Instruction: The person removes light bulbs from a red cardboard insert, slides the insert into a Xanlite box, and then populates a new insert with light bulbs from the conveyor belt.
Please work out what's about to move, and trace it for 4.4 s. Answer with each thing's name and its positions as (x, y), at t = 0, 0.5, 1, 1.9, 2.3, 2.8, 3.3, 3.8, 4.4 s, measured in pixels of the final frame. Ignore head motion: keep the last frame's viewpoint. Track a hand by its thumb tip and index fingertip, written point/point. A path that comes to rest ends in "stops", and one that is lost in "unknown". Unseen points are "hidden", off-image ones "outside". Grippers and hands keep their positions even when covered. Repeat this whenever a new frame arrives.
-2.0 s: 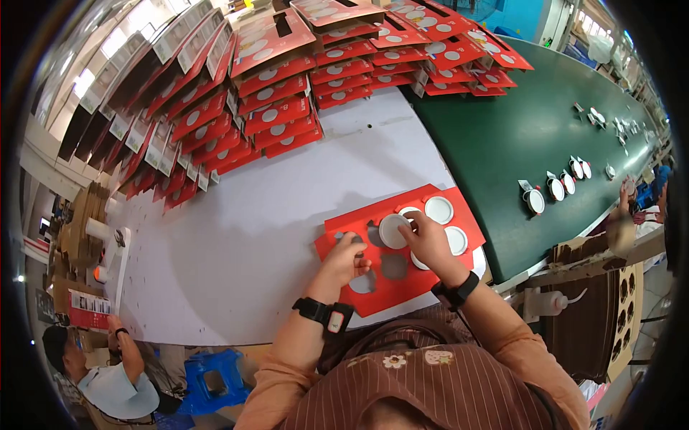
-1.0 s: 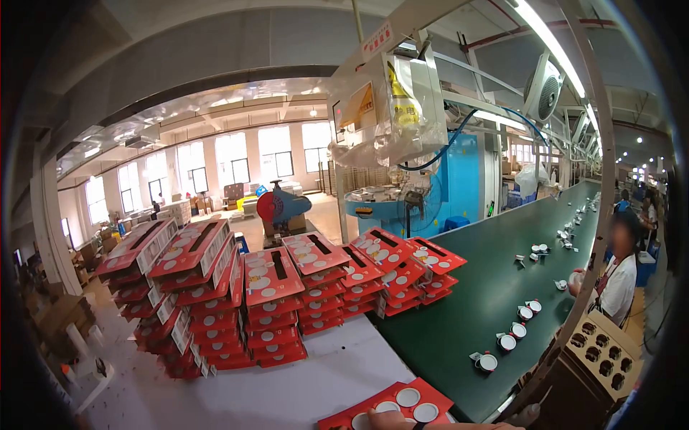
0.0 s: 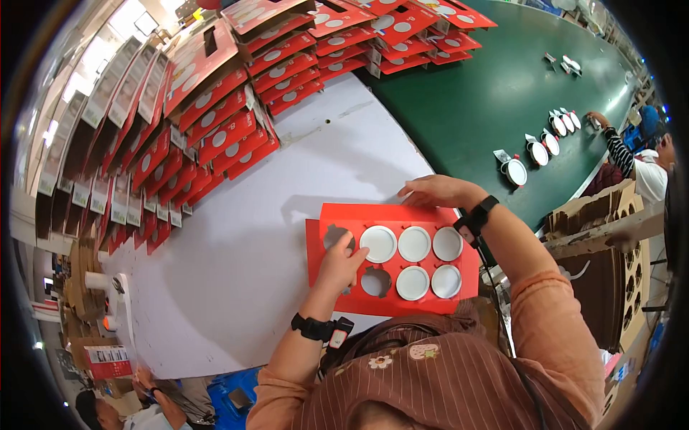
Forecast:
red cardboard insert: (394, 261) (399, 259) (378, 252) (374, 250) (373, 240) (373, 240) (373, 240) (373, 240) (386, 248)
round white light bulb: (516, 172) (516, 172) (516, 172) (496, 160) (432, 207) (419, 281) (432, 311) (402, 273) (379, 274)
left hand: (367, 250)/(350, 234) (385, 245)/(361, 243) (350, 243)/(330, 234) (333, 262)/(329, 249) (389, 251)/(388, 219) (405, 272)/(404, 237) (421, 309)/(431, 268) (389, 279)/(379, 260) (351, 280)/(352, 285)
right hand: (409, 183)/(405, 193) (387, 216)/(379, 216) (477, 158)/(486, 145) (493, 165)/(503, 167) (442, 222)/(447, 211) (441, 268)/(436, 264) (440, 285)/(435, 285) (417, 276)/(417, 273) (388, 271)/(398, 270)

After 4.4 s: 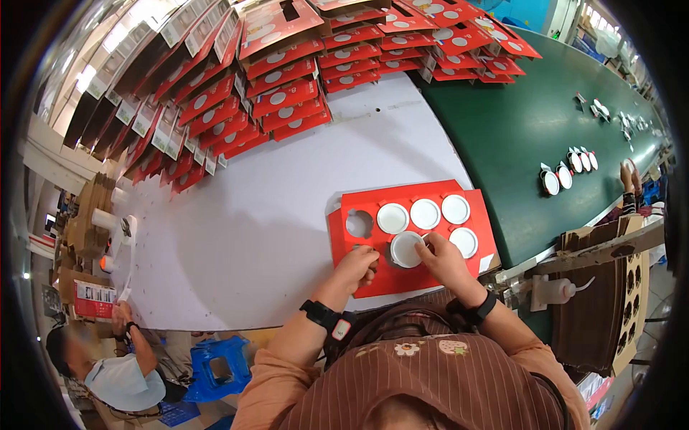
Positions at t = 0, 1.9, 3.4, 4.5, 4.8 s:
red cardboard insert: (411, 234) (404, 213) stops
round white light bulb: (550, 182) hidden (540, 185) (456, 228) (450, 254)
left hand: (378, 253)/(376, 259) (394, 247)/(393, 247) (310, 267)/(313, 261) (438, 236)/(454, 205) (433, 266)/(443, 235)
right hand: (417, 246)/(425, 249) (443, 224)/(443, 220) (527, 196)/(530, 198) (455, 241)/(470, 222) (453, 269)/(464, 244)

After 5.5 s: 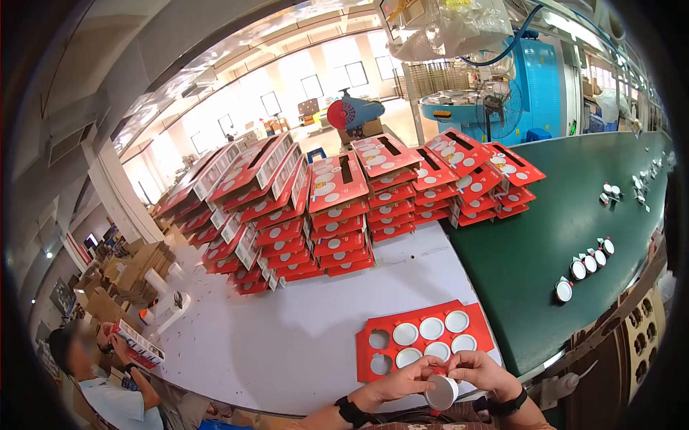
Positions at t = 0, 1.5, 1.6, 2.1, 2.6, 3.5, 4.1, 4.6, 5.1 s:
red cardboard insert: (423, 343) (422, 344) (422, 344) (417, 345) (421, 344) (425, 348) (436, 351) stops
round white light bulb: (440, 391) (436, 368) (439, 368) (448, 371) (449, 375) (472, 240) (399, 351) (396, 360) (396, 363)
left hand: (434, 384)/(445, 362) (378, 343)/(370, 339) (377, 343)/(370, 340) (376, 347)/(370, 344) (391, 350)/(385, 347) (371, 356)/(367, 355) (368, 349)/(374, 351) (381, 358)/(388, 353) (383, 362)/(389, 358)
right hand: (450, 373)/(449, 373) (443, 367)/(443, 359) (445, 368)/(445, 360) (454, 372)/(454, 366) (454, 376)/(454, 368) (482, 242)/(479, 241) (408, 347)/(411, 344) (404, 355)/(408, 351) (409, 359)/(411, 354)

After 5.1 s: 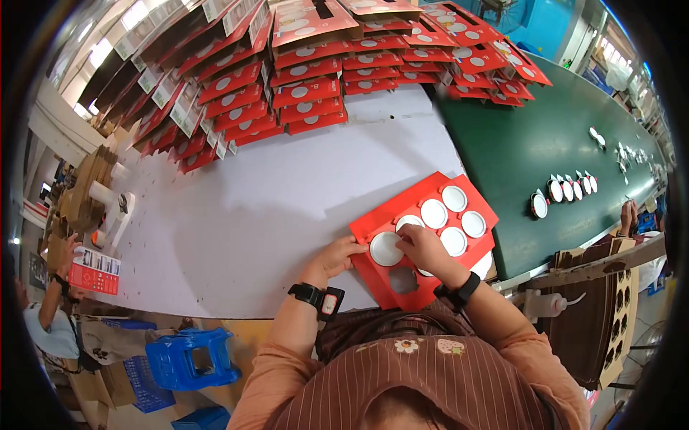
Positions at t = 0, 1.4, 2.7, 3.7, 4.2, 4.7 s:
red cardboard insert: (424, 236) (427, 236) (409, 202) stops
round white light bulb: (386, 248) (373, 215) stops
round white light bulb: (539, 205) (539, 205) (438, 245) (415, 274) (411, 251) (398, 236)
left hand: (365, 244)/(371, 239) (359, 246)/(365, 234) (440, 245)/(454, 219) (422, 276)/(425, 255) (367, 251)/(352, 231) (363, 241)/(363, 235)
right hand: (400, 243)/(401, 237) (406, 253)/(410, 243) (447, 251)/(463, 220) (433, 274)/(442, 251) (426, 247)/(428, 236) (409, 230)/(410, 222)

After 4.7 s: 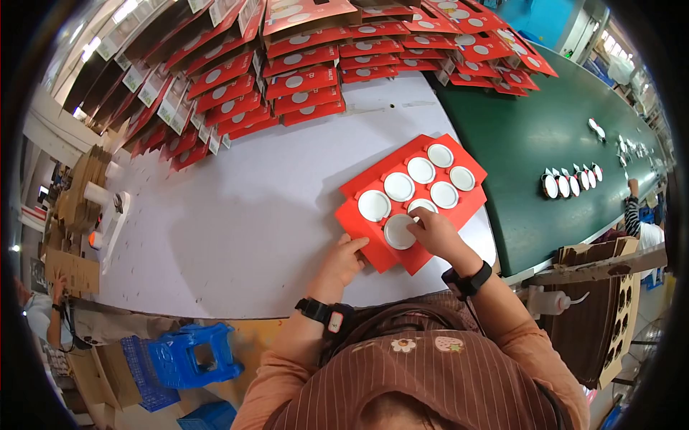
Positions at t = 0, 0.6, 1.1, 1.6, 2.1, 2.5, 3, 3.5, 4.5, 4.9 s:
red cardboard insert: (412, 200) (416, 201) (414, 199) (415, 199) (414, 200) (421, 201) (413, 199) (418, 199) (426, 190) (428, 172)
round white light bulb: (401, 231) (404, 241) (400, 245) (401, 244) (410, 246) (419, 247) (431, 244) stops
left hand: (364, 238)/(364, 231) (377, 246)/(376, 232) (381, 248)/(381, 231) (382, 248)/(384, 234) (374, 247)/(376, 233) (381, 256)/(387, 251) (375, 247)/(370, 231) (378, 242)/(377, 229) (396, 232)/(403, 232) (415, 239)/(414, 216)
right hand: (412, 226)/(413, 218) (411, 230)/(413, 230) (409, 235)/(413, 226) (415, 240)/(410, 227) (411, 262)/(409, 248) (414, 268)/(417, 253) (418, 275)/(422, 257) (425, 278)/(426, 253) (435, 248)/(435, 228) (447, 216)/(449, 212)

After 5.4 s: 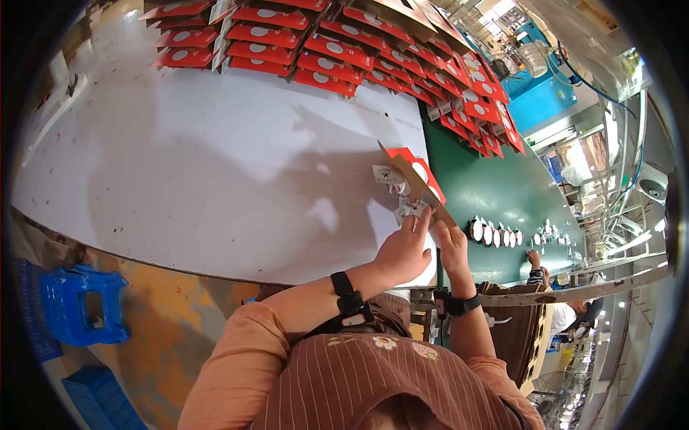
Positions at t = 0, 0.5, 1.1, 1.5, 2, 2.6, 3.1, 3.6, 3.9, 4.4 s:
red cardboard insert: (418, 183) (424, 190) (425, 193) (444, 200) (448, 200) (403, 216) (412, 212) (410, 214) (399, 213) (381, 202)
left hand: (426, 250)/(425, 206) (433, 262)/(435, 221) (430, 268)/(438, 229) (452, 273)/(466, 237) (453, 276)/(470, 240) (354, 254)/(364, 239) (398, 240)/(407, 211) (413, 211)/(421, 189) (407, 176)/(396, 154) (389, 158)/(379, 154)
right hand: (438, 224)/(433, 217) (446, 232)/(438, 227) (448, 236)/(438, 231) (476, 241)/(464, 239) (481, 242)/(467, 239) (399, 285)/(399, 263) (404, 251)/(420, 230) (424, 218)/(441, 206) (434, 221)/(448, 220) (421, 185)/(422, 185)

